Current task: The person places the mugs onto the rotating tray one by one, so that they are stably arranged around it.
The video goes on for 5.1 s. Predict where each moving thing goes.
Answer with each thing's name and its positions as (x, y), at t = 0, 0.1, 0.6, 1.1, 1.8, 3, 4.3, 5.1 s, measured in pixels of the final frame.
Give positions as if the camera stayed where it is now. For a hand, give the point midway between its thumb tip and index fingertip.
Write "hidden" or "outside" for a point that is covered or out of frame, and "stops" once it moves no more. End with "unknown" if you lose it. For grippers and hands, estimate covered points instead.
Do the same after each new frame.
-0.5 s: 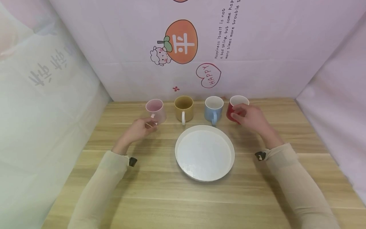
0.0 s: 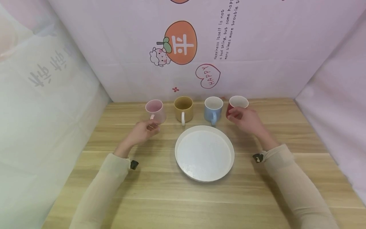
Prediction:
left hand: (163, 127) (164, 128) (167, 130) (170, 134) (174, 138) (180, 144) stops
right hand: (232, 115) (232, 115) (230, 116) (229, 117) (226, 117) (223, 117) (218, 118) (222, 118)

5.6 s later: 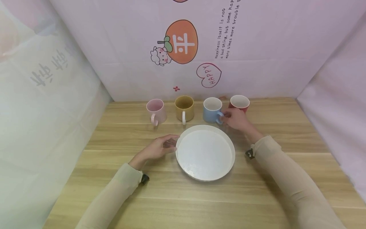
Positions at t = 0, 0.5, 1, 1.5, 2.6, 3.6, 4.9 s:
light blue mug: (213, 110) (213, 110) (212, 110) (213, 110) (213, 110) (207, 114) (196, 128)
right hand: (224, 117) (224, 117) (225, 117) (226, 117) (228, 116) (224, 122) (214, 134)

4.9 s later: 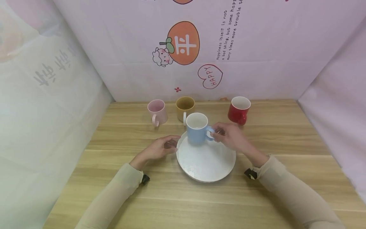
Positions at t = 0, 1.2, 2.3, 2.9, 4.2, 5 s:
light blue mug: (197, 128) (194, 135) (194, 136) (193, 136) (191, 138) (191, 138)
right hand: (215, 134) (212, 140) (211, 134) (211, 132) (214, 125) (222, 120)

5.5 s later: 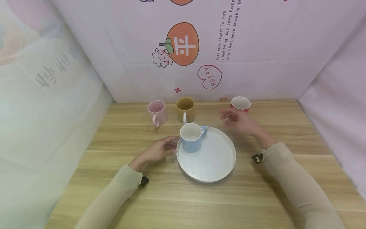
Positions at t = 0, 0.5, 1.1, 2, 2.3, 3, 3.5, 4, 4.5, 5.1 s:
right hand: (226, 118) (229, 116) (232, 116) (239, 113) (242, 113) (249, 112) (251, 112) (251, 116) (247, 116) (248, 116)

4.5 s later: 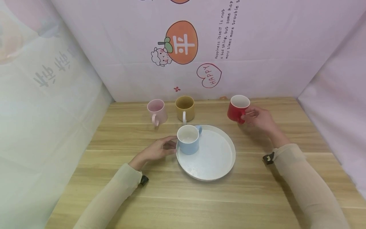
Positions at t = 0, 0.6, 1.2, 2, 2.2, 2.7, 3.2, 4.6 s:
red mug: (238, 109) (237, 109) (235, 109) (235, 109) (235, 109) (236, 109) (235, 110) (229, 111)

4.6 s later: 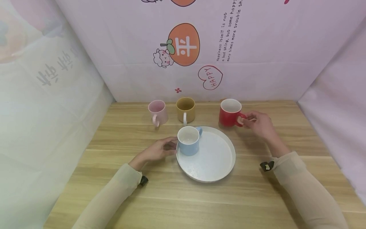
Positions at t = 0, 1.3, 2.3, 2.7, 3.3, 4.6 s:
red mug: (230, 113) (224, 115) (216, 123) (215, 127) (211, 131) (208, 133)
right hand: (246, 119) (241, 122) (234, 130) (233, 134) (230, 137) (226, 139)

